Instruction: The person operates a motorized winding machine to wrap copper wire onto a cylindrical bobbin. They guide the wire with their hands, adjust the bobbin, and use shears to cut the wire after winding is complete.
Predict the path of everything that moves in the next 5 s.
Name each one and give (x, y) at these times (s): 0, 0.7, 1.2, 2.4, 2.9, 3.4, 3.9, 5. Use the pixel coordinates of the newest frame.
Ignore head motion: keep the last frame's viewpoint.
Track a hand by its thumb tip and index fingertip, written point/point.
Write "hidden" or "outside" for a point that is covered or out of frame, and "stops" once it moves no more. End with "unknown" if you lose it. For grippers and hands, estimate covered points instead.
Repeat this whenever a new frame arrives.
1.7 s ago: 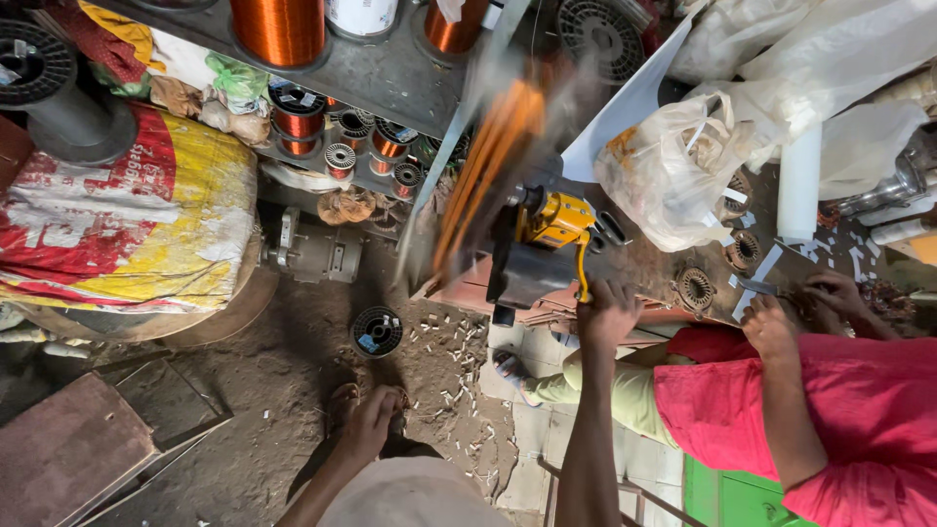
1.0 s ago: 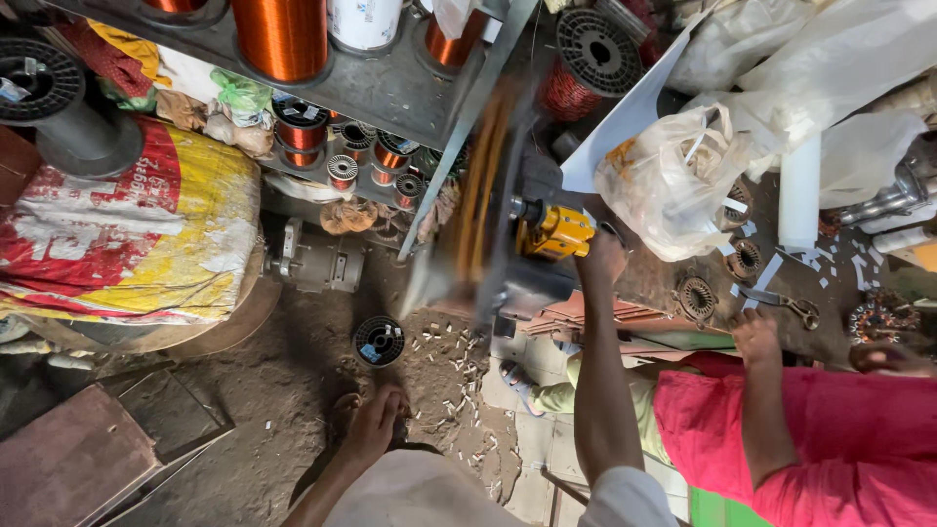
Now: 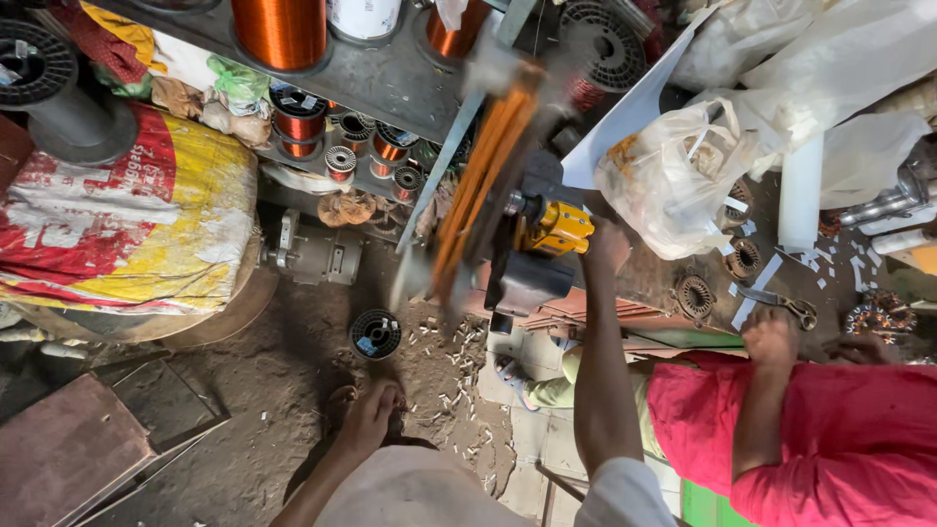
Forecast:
yellow crank handle: (589, 230) (611, 252) (585, 257) (582, 266) (609, 228) (580, 276) (602, 212) (592, 227)
winding frame with copper coil: (483, 183) (482, 210) (491, 228) (496, 169) (484, 197) (491, 181) (502, 201) (488, 181)
right hand: (584, 231)/(589, 222) (651, 217)/(646, 237) (577, 263)/(577, 261) (583, 284)/(584, 284) (627, 210)/(627, 208) (585, 294)/(587, 295) (614, 200)/(617, 194) (583, 221)/(591, 214)

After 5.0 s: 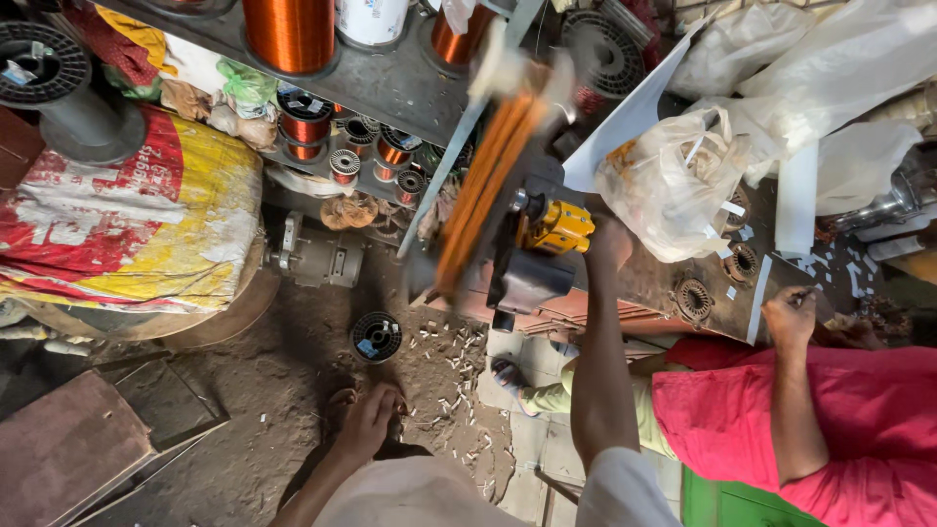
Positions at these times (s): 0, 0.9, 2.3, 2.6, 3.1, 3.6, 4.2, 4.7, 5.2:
yellow crank handle: (593, 230) (601, 214) (576, 251) (596, 283) (593, 226) (583, 268) (601, 211) (582, 258) (606, 215)
winding frame with copper coil: (489, 183) (494, 205) (479, 179) (474, 223) (478, 207) (486, 178) (485, 181) (479, 171) (481, 181)
right hand: (584, 224)/(592, 217) (607, 210)/(610, 203) (580, 272)/(579, 271) (620, 273)/(618, 290) (601, 220)/(603, 215) (597, 279)/(597, 286) (610, 207)/(611, 200) (588, 279)/(590, 278) (626, 200)/(628, 197)

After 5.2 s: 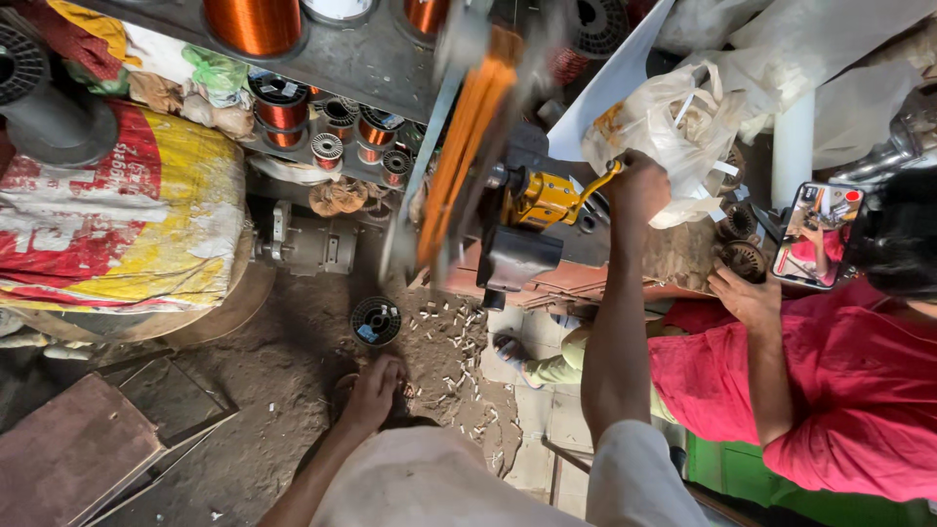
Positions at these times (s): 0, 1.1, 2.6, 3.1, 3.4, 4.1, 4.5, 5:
yellow crank handle: (597, 183) (601, 188) (584, 197) (583, 235) (608, 211) (572, 213) (594, 239) (587, 190)
winding frame with copper coil: (467, 154) (484, 154) (476, 150) (476, 147) (472, 162) (473, 145) (488, 145) (491, 167)
right hand: (618, 167)/(620, 163) (623, 163)/(623, 163) (579, 196)/(585, 193) (600, 243)/(601, 253) (647, 181)/(642, 193) (575, 238)/(570, 231) (630, 224)/(626, 239) (597, 181)/(598, 179)

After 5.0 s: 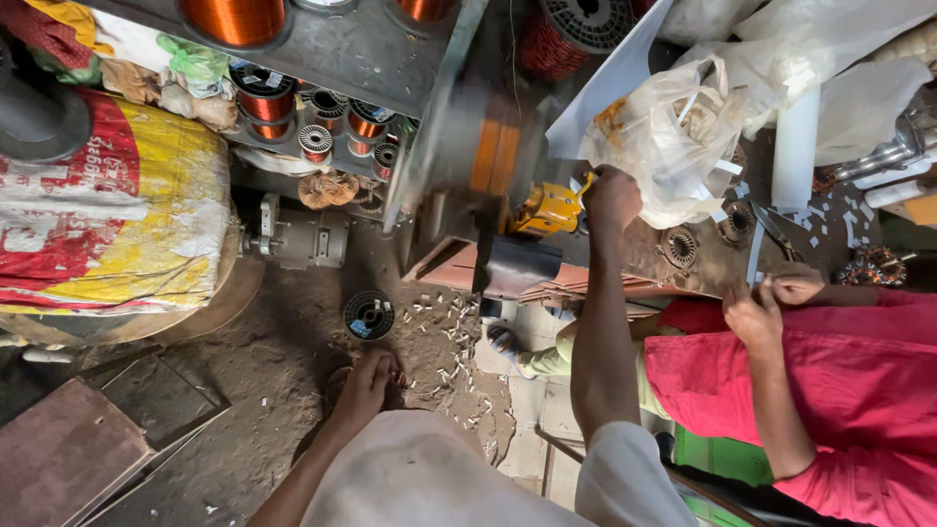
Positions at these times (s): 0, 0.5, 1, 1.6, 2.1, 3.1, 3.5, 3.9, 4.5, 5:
yellow crank handle: (584, 187) (570, 236) (600, 209) (570, 206) (596, 217) (558, 226) (568, 249) (589, 233) (589, 189) (578, 180)
winding frame with copper coil: (483, 164) (482, 129) (468, 165) (484, 158) (457, 138) (456, 174) (456, 137) (457, 181) (447, 156) (454, 149)
right hand: (595, 179)/(596, 176) (577, 258)/(577, 256) (629, 178)/(631, 179) (572, 223)/(571, 222) (621, 201)/(629, 222) (563, 240)/(559, 235) (581, 256)/(583, 269) (619, 226)/(620, 241) (608, 158)/(620, 177) (588, 177)/(592, 176)

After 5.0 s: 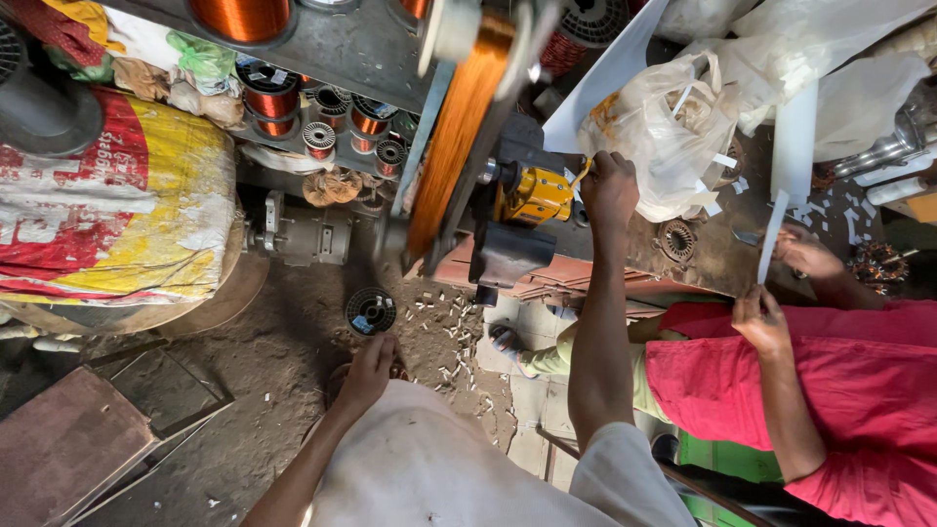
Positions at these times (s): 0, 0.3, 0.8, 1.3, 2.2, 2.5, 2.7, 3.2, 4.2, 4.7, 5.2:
yellow crank handle: (581, 174) (572, 194) (566, 216) (565, 222) stops
winding frame with copper coil: (457, 143) (446, 172) (445, 159) (449, 168) (471, 138) (471, 138) (471, 138) (453, 162) (444, 146) (443, 140) (440, 136)
thin tie wire: hidden hidden hidden hidden hidden hidden hidden hidden (516, 77) (516, 77) (517, 113)
left hand: (390, 342)/(394, 350) (391, 341)/(396, 349) (391, 339)/(395, 343) (395, 336)/(400, 345) (402, 358)/(404, 360) (376, 240)/(379, 234) (401, 161)/(409, 158) (425, 215)/(430, 198) (417, 224)/(403, 199) (402, 234)/(396, 218) (403, 231)/(397, 217)
right hand: (591, 171)/(595, 170) (574, 189)/(574, 184) (551, 215)/(569, 212) (549, 229)/(567, 221) (446, 313)/(453, 291) (423, 297)/(414, 282) (415, 300)/(405, 285) (394, 326)/(385, 319) (498, 350)/(489, 331) (529, 178)/(527, 174) (535, 170)/(531, 171)

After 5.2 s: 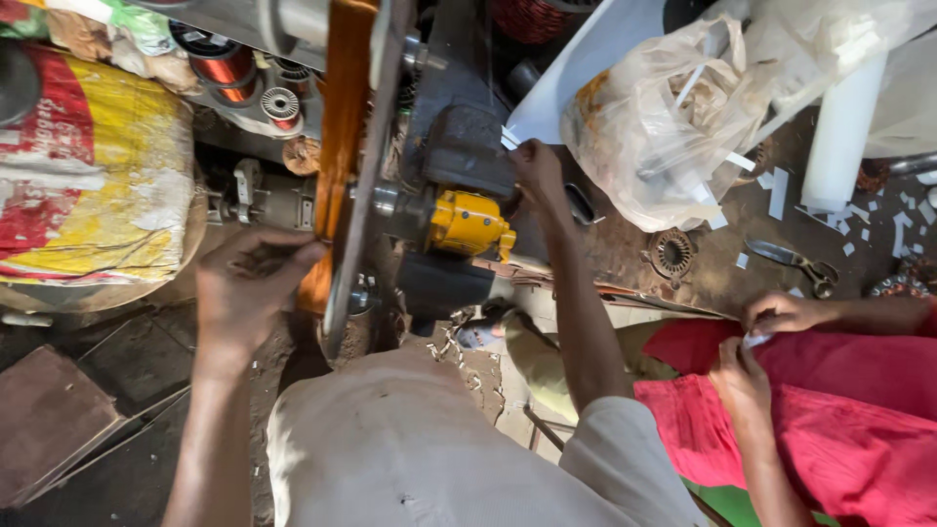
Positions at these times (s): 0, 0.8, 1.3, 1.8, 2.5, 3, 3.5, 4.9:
winding frame with copper coil: (338, 146) (319, 169) (296, 170) (278, 192) (278, 192) (278, 192) (264, 191) (265, 204)
thin tie wire: (490, 88) (197, 190) (83, 230) (130, 224) (224, 201) (111, 287) (179, 204) (195, 168)
left hand: (317, 250)/(310, 234) (331, 260)/(322, 250) (325, 261)/(318, 251) (310, 239)/(313, 206) (336, 237)/(347, 211) (306, 233)/(300, 223) (270, 241)/(279, 224) (318, 244)/(314, 217)
right hand: (521, 152)/(518, 152) (447, 272)/(420, 245) (327, 255)/(309, 234) (323, 249)/(316, 228) (327, 244)/(323, 222) (326, 266)/(323, 239) (325, 266)/(325, 245) (314, 257)/(311, 229)

